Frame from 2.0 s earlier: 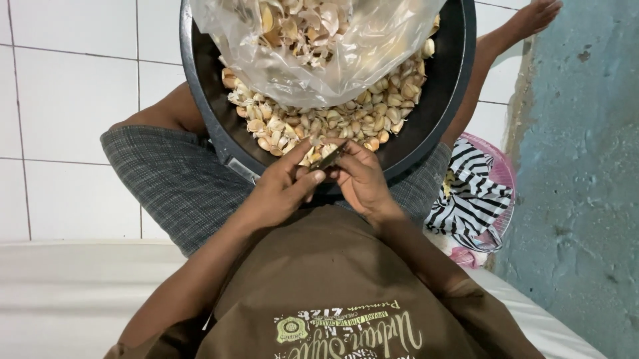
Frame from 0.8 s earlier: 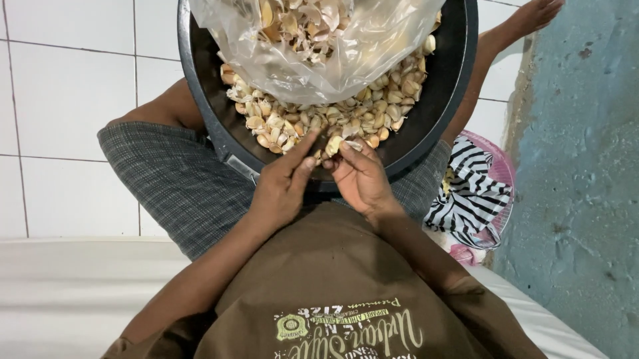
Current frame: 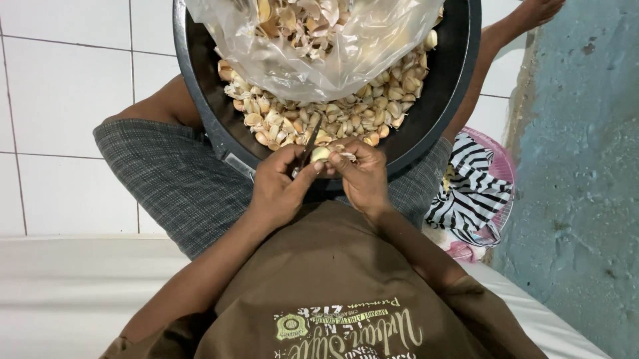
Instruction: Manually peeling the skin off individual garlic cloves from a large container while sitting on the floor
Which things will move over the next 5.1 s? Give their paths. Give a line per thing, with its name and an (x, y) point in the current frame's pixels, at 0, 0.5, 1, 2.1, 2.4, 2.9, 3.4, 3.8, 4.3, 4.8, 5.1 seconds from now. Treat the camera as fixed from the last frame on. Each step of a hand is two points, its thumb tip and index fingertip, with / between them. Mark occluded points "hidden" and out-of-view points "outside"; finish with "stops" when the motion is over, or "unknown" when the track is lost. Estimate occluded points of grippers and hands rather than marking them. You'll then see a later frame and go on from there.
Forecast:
small dark knife: (310, 145) (299, 139) (275, 138) (263, 130) (263, 130) (274, 136) (287, 145) (303, 151) (330, 164) (330, 163) (322, 151)
plump garlic clove: (321, 155) (317, 154) (311, 144) (287, 138) (291, 143) (299, 147) (329, 150) (336, 146) (345, 144) stops
left hand: (323, 162)/(317, 161) (310, 158)/(312, 159) (305, 155)/(295, 131) (287, 140)/(287, 133) (290, 144)/(291, 133) (299, 151)/(295, 139) (301, 148)/(299, 128) (317, 159)/(315, 143) (326, 173)/(336, 138) (325, 180)/(334, 143) (315, 165)/(327, 133)
right hand: (331, 152)/(336, 161) (332, 143)/(333, 143) (323, 137)/(322, 131) (329, 14)/(319, 6) (295, 19)/outside (308, 149)/(318, 125) (329, 160)/(327, 136) (335, 154)/(331, 134) (348, 152)/(345, 133) stops

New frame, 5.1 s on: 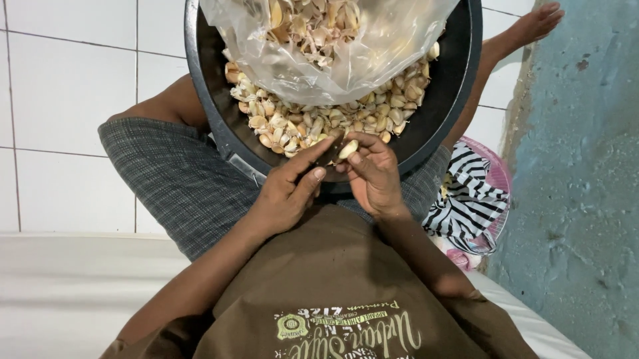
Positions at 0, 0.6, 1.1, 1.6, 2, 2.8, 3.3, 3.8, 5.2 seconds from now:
small dark knife: (327, 155) (337, 170) (338, 170) (337, 169) (322, 157) (334, 168) (334, 168) (320, 157) (310, 155)
left hand: (320, 169)/(333, 137) (328, 183)/(343, 152) (329, 183)/(346, 150) (328, 180)/(346, 150) (318, 166)/(333, 134) (326, 181)/(340, 150) (328, 180)/(341, 149) (321, 172)/(330, 137) (308, 164)/(313, 128)
right hand: (351, 156)/(352, 136) (353, 158)/(358, 142) (352, 160)/(357, 146) (351, 158)/(357, 145) (360, 157)/(357, 134) (363, 151)/(358, 139) (363, 152)/(355, 138) (360, 155)/(354, 131) (322, 146)/(317, 129)

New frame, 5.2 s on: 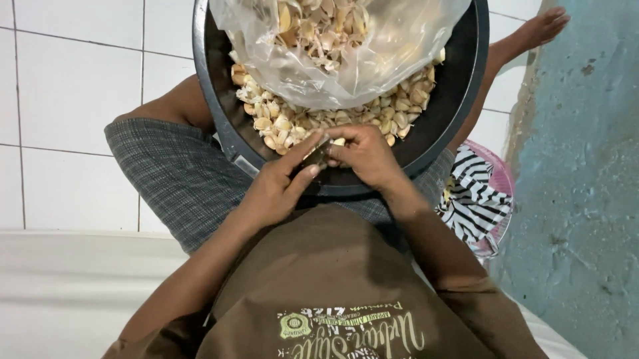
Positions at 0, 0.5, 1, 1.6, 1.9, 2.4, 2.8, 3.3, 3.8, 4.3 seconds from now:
small dark knife: (316, 157) (329, 162) (315, 149) (326, 156) (323, 158) (318, 145) (330, 138) (332, 146) (336, 129) (317, 81)
plump garlic clove: hidden (347, 163) (344, 166) (346, 165) (347, 165) (348, 164) (353, 160) (359, 154) (352, 167) (360, 163)
small garlic clove: (337, 142) (346, 136) (333, 150) (342, 147) (340, 154) (342, 149) (346, 138) (349, 144) (353, 145) (358, 146)
left hand: (313, 166)/(319, 129) (326, 174)/(336, 140) (316, 163)/(322, 131) (321, 168)/(327, 143) (317, 167)/(326, 142) (317, 156)/(322, 122) (328, 155)/(334, 120) (331, 157)/(338, 125) (331, 145)/(338, 112) (316, 99)/(314, 53)
right hand: (327, 147)/(322, 131) (344, 144)/(339, 143) (338, 149)/(334, 139) (338, 152)/(337, 146) (341, 156)/(339, 145) (349, 155)/(340, 133) (343, 160)/(345, 139) (331, 150)/(334, 130) (357, 145)/(341, 133) (363, 149)/(356, 133)

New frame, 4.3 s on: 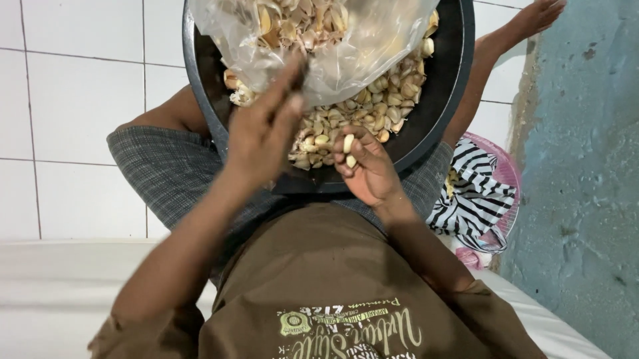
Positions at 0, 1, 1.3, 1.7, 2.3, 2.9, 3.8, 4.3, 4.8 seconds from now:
small dark knife: (298, 80) (302, 104) (337, 172) (337, 172) (337, 173) (327, 165) (284, 85) (297, 95) (287, 143)
plump garlic clove: (351, 160) (361, 168) (359, 171) (356, 172) (354, 173) (358, 171) hidden hidden hidden
small garlic clove: (348, 144) (352, 144) (353, 151) (351, 153) (350, 153) (352, 158) (411, 117) (387, 126) (365, 135)
left hand: (297, 98)/(293, 53) (306, 121)/(290, 68) (333, 185)/(337, 143) (332, 185)/(340, 154) (330, 182)/(341, 158) (324, 176)/(331, 149) (288, 104)/(287, 61) (299, 120)/(299, 72) (286, 157)/(287, 122)
right hand: (353, 146)/(345, 131) (363, 144)/(352, 130) (366, 140)/(355, 145) (365, 138)/(357, 149) (361, 140)/(357, 151) (361, 140)/(357, 152) (414, 89)/(404, 95) (331, 146)/(327, 141) (324, 165)/(328, 146)

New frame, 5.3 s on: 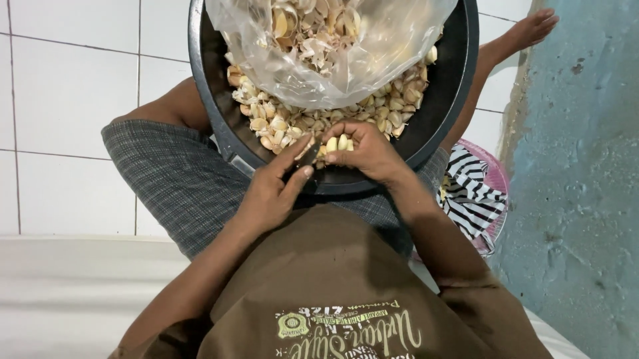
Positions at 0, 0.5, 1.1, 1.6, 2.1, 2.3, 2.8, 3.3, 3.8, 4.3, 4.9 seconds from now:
small dark knife: (306, 159) (256, 132) (305, 161) (314, 161) (297, 145) (294, 149) (330, 163) (325, 158) (323, 159) (327, 165) (324, 161)
plump garlic clove: (342, 144) (339, 147) (335, 151) (334, 164) (336, 166) (337, 167) (344, 169) (339, 171) stops
small garlic clove: (349, 146) hidden hidden hidden (340, 156) (347, 151) (348, 154) (350, 157) (352, 160) hidden hidden
slender garlic clove: hidden hidden (321, 130) (321, 143) (319, 153) (323, 148) (331, 147) stops
left hand: (308, 168)/(306, 134) (259, 140)/(256, 115) (304, 172)/(302, 133) (312, 171)/(314, 138) (311, 157)/(309, 153) (309, 159)/(299, 125) (328, 178)/(330, 142) (325, 170)/(327, 144) (321, 171)/(327, 146) (329, 178)/(327, 145) (319, 172)/(324, 147)
right hand: (325, 159)/(325, 141) (303, 135)/(292, 126) (323, 133)/(319, 128) (324, 147)/(320, 136) (322, 157)/(319, 146) (330, 148)/(323, 133) (337, 146)/(328, 137) (330, 151)/(328, 146) (330, 156)/(322, 144) (339, 152)/(331, 134) (335, 153)/(331, 133)

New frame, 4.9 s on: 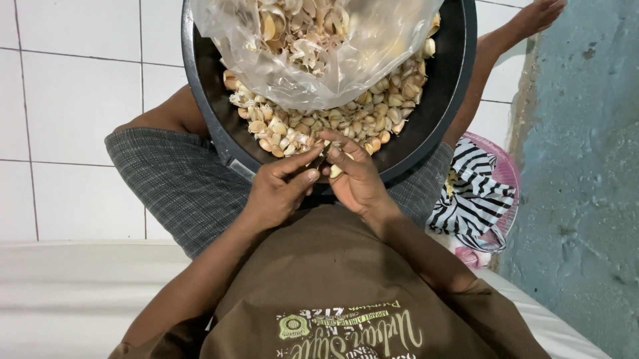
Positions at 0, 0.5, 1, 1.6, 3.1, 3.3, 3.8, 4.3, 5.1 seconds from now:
small dark knife: (316, 162) (313, 165) (303, 155) (310, 161) (288, 55) (312, 54) (306, 87) (327, 165) (308, 151)
plump garlic clove: (335, 172) (335, 174) (334, 176) (341, 159) hidden hidden hidden hidden hidden
small garlic clove: hidden hidden (340, 158) (354, 161) hidden hidden hidden hidden hidden
left hand: (313, 172)/(316, 148) (316, 178)/(315, 143) (306, 166)/(306, 139) (305, 171)/(311, 147) (283, 73)/(293, 20) (304, 76)/(306, 30) (303, 114)/(288, 59) (323, 182)/(327, 148) (310, 160)/(311, 131)
right hand: (329, 153)/(324, 133) (331, 152)/(330, 142) (324, 157)/(323, 144) (323, 162)/(327, 132) (482, 169)/(479, 165) (474, 147)/(483, 138) (314, 157)/(315, 152) (341, 147)/(324, 130) (338, 156)/(325, 137)

